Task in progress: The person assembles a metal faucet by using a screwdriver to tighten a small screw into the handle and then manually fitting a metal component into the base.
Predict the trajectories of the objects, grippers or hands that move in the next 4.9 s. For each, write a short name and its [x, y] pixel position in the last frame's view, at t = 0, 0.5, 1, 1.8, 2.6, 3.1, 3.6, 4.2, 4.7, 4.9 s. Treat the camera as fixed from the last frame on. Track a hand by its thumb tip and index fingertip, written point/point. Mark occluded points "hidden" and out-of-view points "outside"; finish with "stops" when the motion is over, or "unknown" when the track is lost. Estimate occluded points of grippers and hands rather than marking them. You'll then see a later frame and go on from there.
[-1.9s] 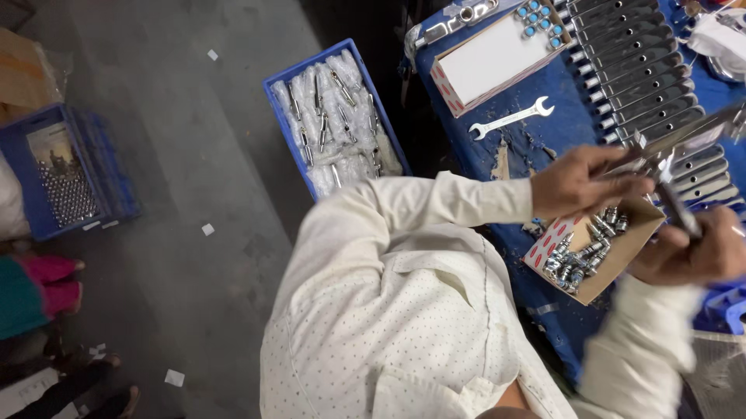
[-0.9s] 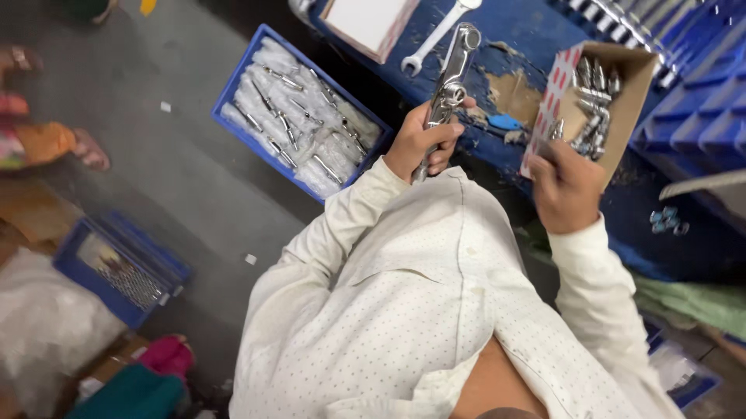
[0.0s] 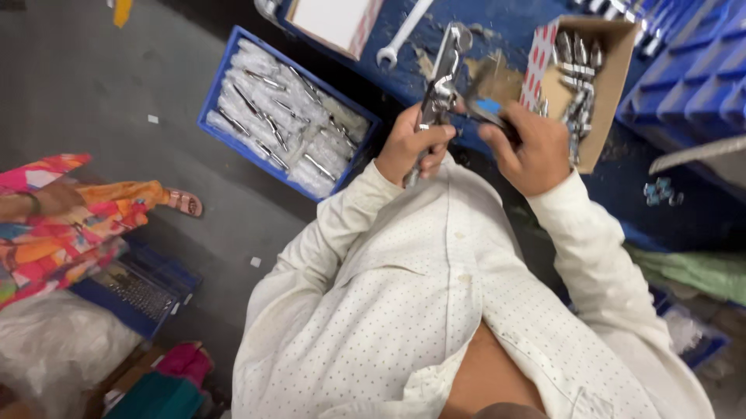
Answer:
chrome faucet body: [438, 95] [455, 98] [491, 53] [480, 99] [407, 104] [409, 127] [439, 142] [463, 131] [479, 92] [479, 95]
large L-shaped hex key: [487, 114] [499, 126] [552, 105] [523, 127] [515, 121] [443, 145] [463, 146] [488, 140] [499, 106] [496, 111]
left hand: [451, 129]/[460, 112] [457, 142]/[465, 129] [491, 109]/[495, 93] [485, 130]/[493, 122] [423, 133]/[429, 117] [414, 162]/[423, 144] [446, 169]/[451, 155] [475, 157]/[474, 144] [483, 115]/[476, 115] [484, 111]/[475, 101]
right hand: [486, 124]/[504, 125] [512, 148]/[525, 140] [542, 130]/[576, 107] [502, 168]/[523, 180] [491, 150]/[492, 164] [441, 148]/[451, 159] [473, 142]/[476, 151] [494, 132]/[500, 134] [507, 108]/[488, 122] [505, 100]/[487, 113]

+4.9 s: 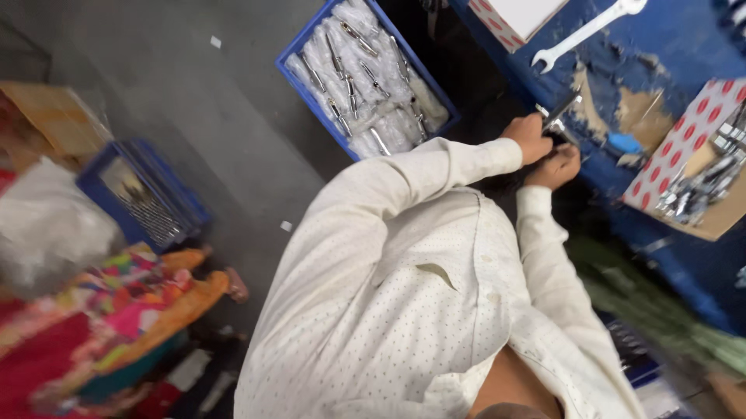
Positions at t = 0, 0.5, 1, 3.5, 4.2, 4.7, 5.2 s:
chrome faucet body: [555, 116] [535, 109] [530, 103] hidden hidden hidden hidden
large L-shaped hex key: [568, 136] [543, 130] [534, 129] [635, 72] stops
chrome faucet body: hidden hidden hidden hidden outside outside [720, 177]
left hand: [554, 135]/[549, 121] [533, 128]/[531, 109] [521, 125]/[529, 115] outside outside outside outside
right hand: [583, 132]/[558, 138] [564, 126]/[544, 133] [541, 134]/[537, 149] outside outside outside [724, 228]/[703, 202]

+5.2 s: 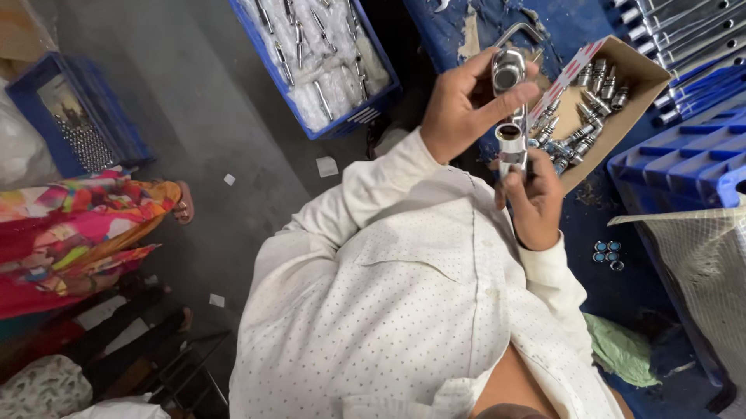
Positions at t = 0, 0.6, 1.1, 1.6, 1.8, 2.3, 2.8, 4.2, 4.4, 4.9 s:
chrome faucet body: [511, 122] [443, 122] [433, 122] [352, 65] [349, 74] [363, 83] [398, 95] [405, 95] stops
blue-handled screwdriver: [490, 83] [490, 83] [490, 83] [490, 83] [487, 87] [478, 98] [449, 154] [425, 126] stops
left hand: [525, 106]/[528, 80] [423, 128]/[468, 122] [408, 130]/[452, 139] [336, 67]/[366, 89] [339, 86]/[363, 92] [367, 109]/[366, 120] [403, 106]/[404, 110] [409, 109]/[397, 116] stops
right hand: [515, 175]/[510, 154] [434, 172]/[434, 154] [419, 173]/[420, 141] [463, 135]/[469, 120] [475, 125]/[483, 101] [462, 108]/[479, 91] [439, 137]/[445, 124] [418, 113]/[418, 109] [422, 111]/[424, 107] [422, 111]/[422, 104]

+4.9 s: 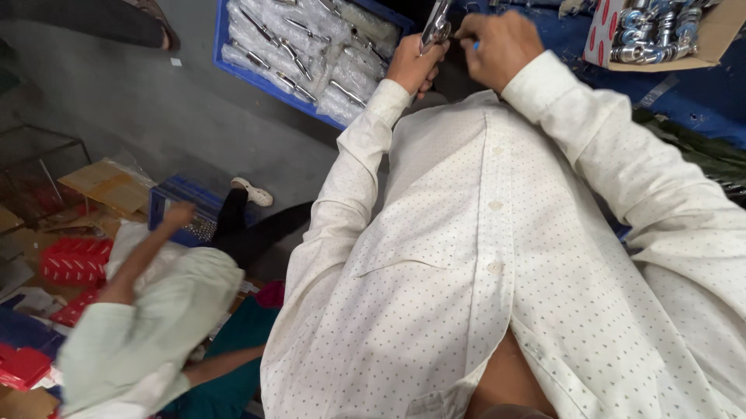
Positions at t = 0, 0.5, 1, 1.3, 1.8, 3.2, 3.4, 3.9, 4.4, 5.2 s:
chrome faucet body: [436, 28] [435, 26] [437, 24] [445, 19] [444, 14] [437, 19] [440, 17] [422, 40] [426, 53] [416, 46]
blue-handled screwdriver: [474, 44] [473, 48] [472, 46] [456, 53] [452, 54] [462, 40] [469, 35] [517, 63] [438, 115] [438, 108]
left hand: [447, 41]/[437, 58] [447, 39]/[438, 57] [449, 39]/[440, 57] [453, 42]/[448, 56] [452, 39]/[444, 59] [449, 41]/[444, 57] [449, 39]/[444, 56] [430, 56]/[434, 50] [436, 69]/[441, 60] [430, 69]/[437, 58]
right hand: [468, 38]/[463, 30] [469, 39]/[465, 31] [463, 37]/[462, 33] [459, 38]/[456, 33] [461, 35]/[457, 26] [460, 35]/[458, 28] [463, 37]/[463, 32] [511, 35]/[509, 31] [446, 78]/[442, 60] [437, 75]/[435, 60]

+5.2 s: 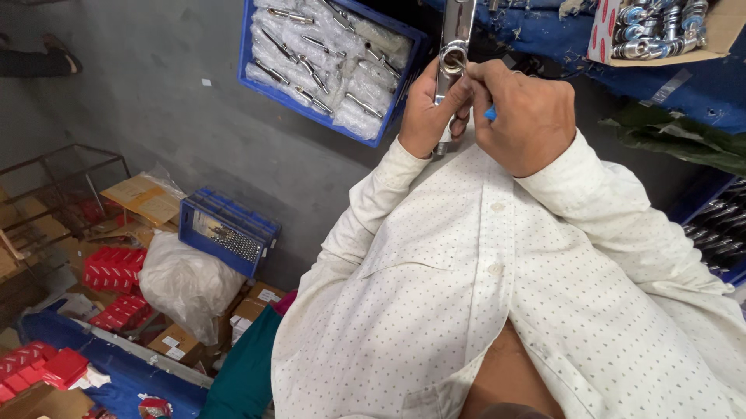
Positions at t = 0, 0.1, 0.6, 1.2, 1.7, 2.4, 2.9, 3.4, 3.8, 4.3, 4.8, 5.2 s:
chrome faucet body: [453, 61] [453, 59] [452, 62] [454, 63] [451, 60] [455, 53] [438, 50] [426, 30] [471, 61] [540, 96] [541, 99] [503, 78]
blue-handled screwdriver: [490, 111] [490, 114] [494, 112] [502, 109] [506, 104] [485, 120] [583, 73] [599, 81] [607, 74] [631, 66] [636, 72] [612, 176]
left hand: [468, 82]/[474, 71] [467, 79]/[473, 70] [467, 78]/[473, 73] [477, 79]/[469, 74] [470, 78]/[465, 75] [473, 71]/[462, 72] [448, 75]/[439, 61] [425, 60]/[410, 37] [471, 94]/[482, 70] [520, 124]/[557, 111] [524, 128]/[548, 126] [512, 121]/[513, 101]
right hand: [476, 86]/[475, 71] [473, 88]/[474, 70] [477, 85]/[479, 72] [486, 90]/[485, 80] [487, 89]/[480, 73] [492, 91]/[485, 62] [558, 65]/[548, 56] [571, 71]/[565, 57] [576, 62]/[571, 34] [603, 70]/[571, 51] [592, 80]/[581, 44] [573, 139]/[565, 117]

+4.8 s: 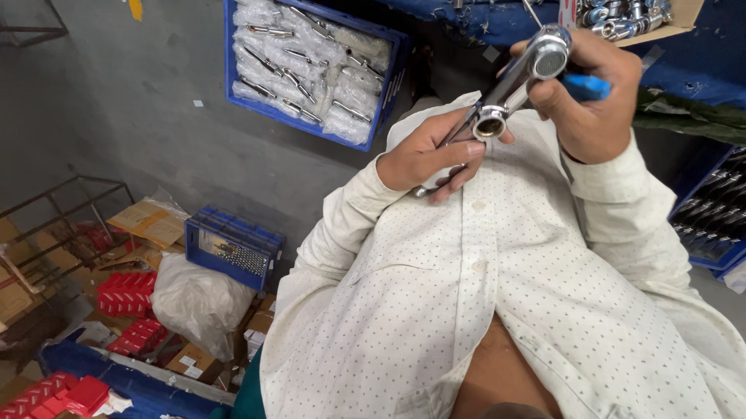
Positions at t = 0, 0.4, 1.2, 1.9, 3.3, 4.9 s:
chrome faucet body: [492, 114] [456, 93] [452, 82] [449, 74] [450, 71] [415, 47]
blue-handled screwdriver: [580, 84] [567, 189] [510, 186] [489, 183] [515, 139] [493, 12]
left hand: [478, 145]/[506, 138] [468, 137]/[471, 114] [471, 116]/[457, 98] [471, 104]/[459, 92] [467, 99]/[459, 93] [417, 68]/[408, 44]
right hand: [534, 96]/[527, 56] [528, 153]/[516, 133] [492, 142]/[486, 118] [493, 139]/[484, 106] [484, 119]/[476, 97] [514, 9]/outside

